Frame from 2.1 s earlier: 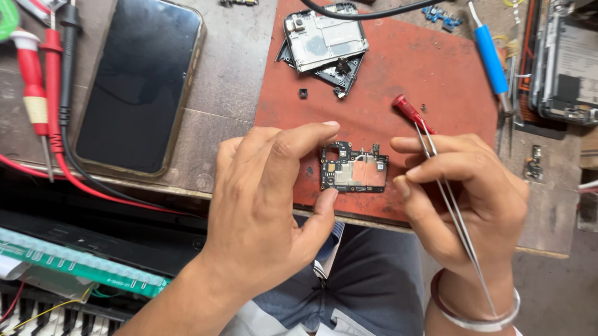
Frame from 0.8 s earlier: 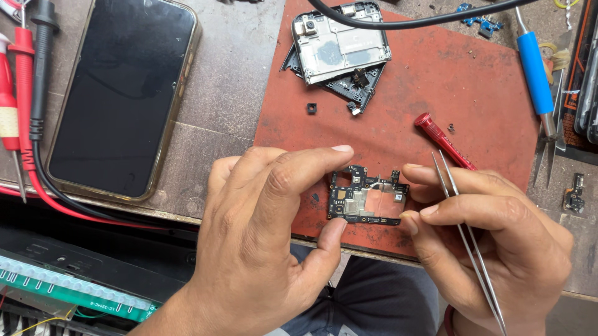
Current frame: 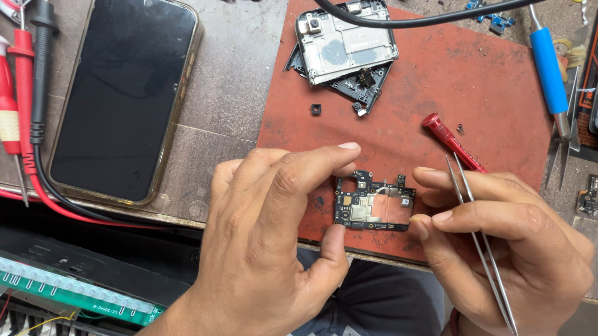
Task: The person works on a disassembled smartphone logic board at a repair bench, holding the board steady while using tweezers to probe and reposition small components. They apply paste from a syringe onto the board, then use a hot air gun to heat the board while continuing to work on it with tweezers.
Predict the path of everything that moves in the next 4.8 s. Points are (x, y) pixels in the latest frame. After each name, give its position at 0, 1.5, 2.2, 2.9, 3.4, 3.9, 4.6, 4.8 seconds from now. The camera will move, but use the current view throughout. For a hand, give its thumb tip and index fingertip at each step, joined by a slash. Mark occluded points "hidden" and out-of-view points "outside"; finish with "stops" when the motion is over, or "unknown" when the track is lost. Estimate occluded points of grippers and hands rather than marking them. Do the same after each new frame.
silver metal tweezers: (484, 248) (485, 281) (484, 280) (478, 270) (477, 269) (465, 270) stops
left hand: (335, 234)/(347, 146) (334, 232)/(339, 150) (335, 232)/(335, 150) (336, 233)/(336, 151) (336, 233)/(342, 150) (335, 232)/(343, 152) stops
right hand: (411, 212)/(447, 201) (426, 236)/(453, 234) (427, 232)/(448, 232) (420, 223)/(443, 219) (415, 227)/(441, 217) (409, 235)/(433, 220) (406, 242)/(427, 223) (415, 247)/(435, 232)

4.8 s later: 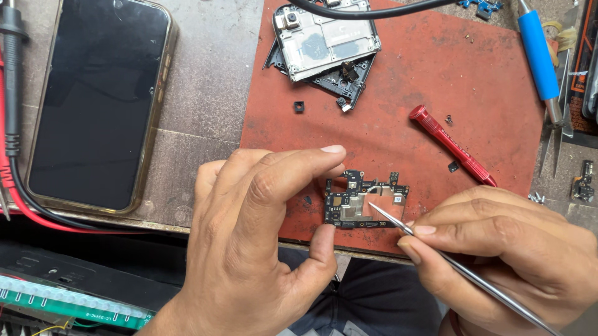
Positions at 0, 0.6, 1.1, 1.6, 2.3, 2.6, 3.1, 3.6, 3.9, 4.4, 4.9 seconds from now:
smartphone logic board: (365, 203) (362, 202) (364, 193) (368, 195) (365, 193) stops
silver metal tweezers: (458, 268) (484, 267) (475, 292) (470, 287) (465, 286) (457, 287) (470, 285) (470, 279) (464, 284) stops
left hand: (326, 234)/(331, 151) (323, 235)/(333, 150) (341, 240)/(342, 169) (353, 245)/(345, 181) (349, 243)/(360, 211) stops
right hand: (408, 241)/(427, 226) (414, 228)/(459, 211) (418, 259)/(440, 229) (415, 259)/(439, 230) (413, 254)/(432, 230) (405, 252)/(418, 226) (412, 248)/(432, 224) (410, 240)/(427, 218) (403, 241)/(423, 222) (404, 245)/(424, 226) (407, 240)/(428, 226)

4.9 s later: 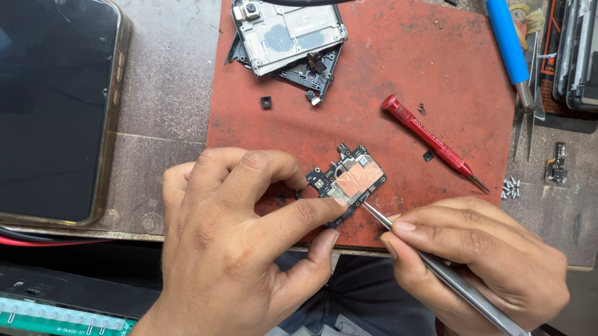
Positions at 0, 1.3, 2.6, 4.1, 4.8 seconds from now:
right hand: (388, 232)/(408, 217) (386, 237)/(401, 218) (382, 237)/(401, 219) (379, 228)/(427, 214) (379, 225)/(412, 220)

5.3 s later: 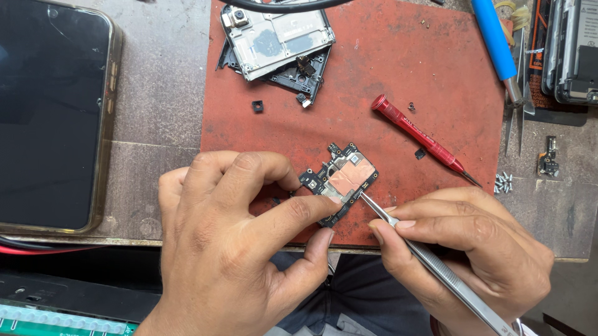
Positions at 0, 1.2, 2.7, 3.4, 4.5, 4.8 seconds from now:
silver metal tweezers: (439, 269) (442, 268) (463, 262) (458, 260) (472, 258) (474, 258)
left hand: (326, 238)/(332, 207) (325, 237)/(331, 205) (325, 237)/(331, 206) (323, 237)/(330, 206) (326, 216)/(317, 163) (329, 219)/(321, 167)
right hand: (374, 229)/(405, 216) (376, 223)/(408, 218) (390, 210)/(413, 213) (397, 216)/(417, 197) (398, 231)/(412, 211) (398, 230)/(410, 212)

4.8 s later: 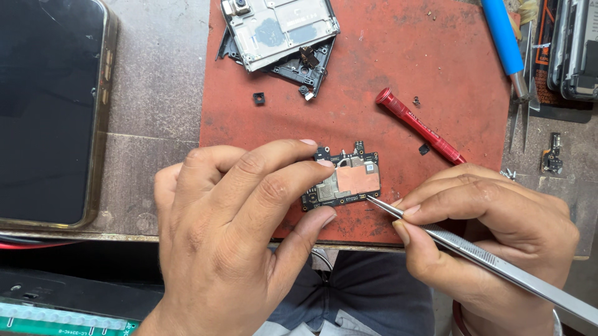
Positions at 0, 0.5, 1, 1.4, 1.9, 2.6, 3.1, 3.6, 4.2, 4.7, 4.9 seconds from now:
silver metal tweezers: (477, 255) (476, 254) (476, 259) (466, 268) (474, 267) (476, 262) (478, 261) (480, 266) (470, 264) (473, 267) (477, 267)
left hand: (330, 215)/(323, 162) (325, 211)/(319, 164) (324, 209)/(319, 173) (324, 209)/(313, 186) (324, 209)/(315, 184) (325, 210)/(316, 185) (325, 209)/(315, 188) (326, 211)/(312, 194) stops
right hand: (399, 227)/(412, 208) (401, 225)/(414, 207) (395, 222)/(408, 209) (387, 225)/(404, 212) (395, 222)/(430, 203) (393, 217)/(423, 215) (391, 217)/(420, 215) (393, 214)/(423, 216) (387, 213)/(412, 212) (401, 221)/(423, 207) (399, 217)/(424, 207)

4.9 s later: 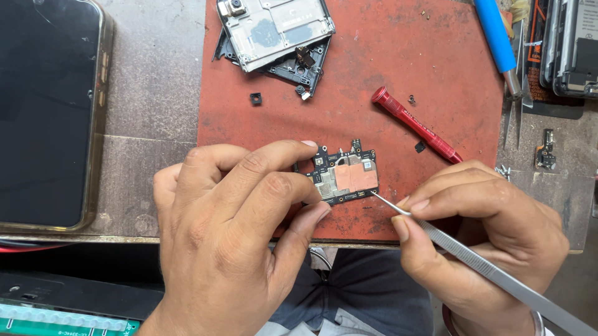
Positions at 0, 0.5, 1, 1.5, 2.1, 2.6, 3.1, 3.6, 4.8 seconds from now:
silver metal tweezers: (475, 262) (476, 260) (476, 257) (475, 258) (471, 263) (471, 262) (466, 267) (468, 266) (499, 240)
right hand: (396, 215)/(421, 204) (399, 217)/(421, 208) (392, 213)/(422, 211) (387, 216)/(418, 215) (386, 215)/(417, 217) (385, 213)/(417, 218) (379, 216)/(416, 222) (388, 214)/(421, 215) (428, 207)/(443, 195)

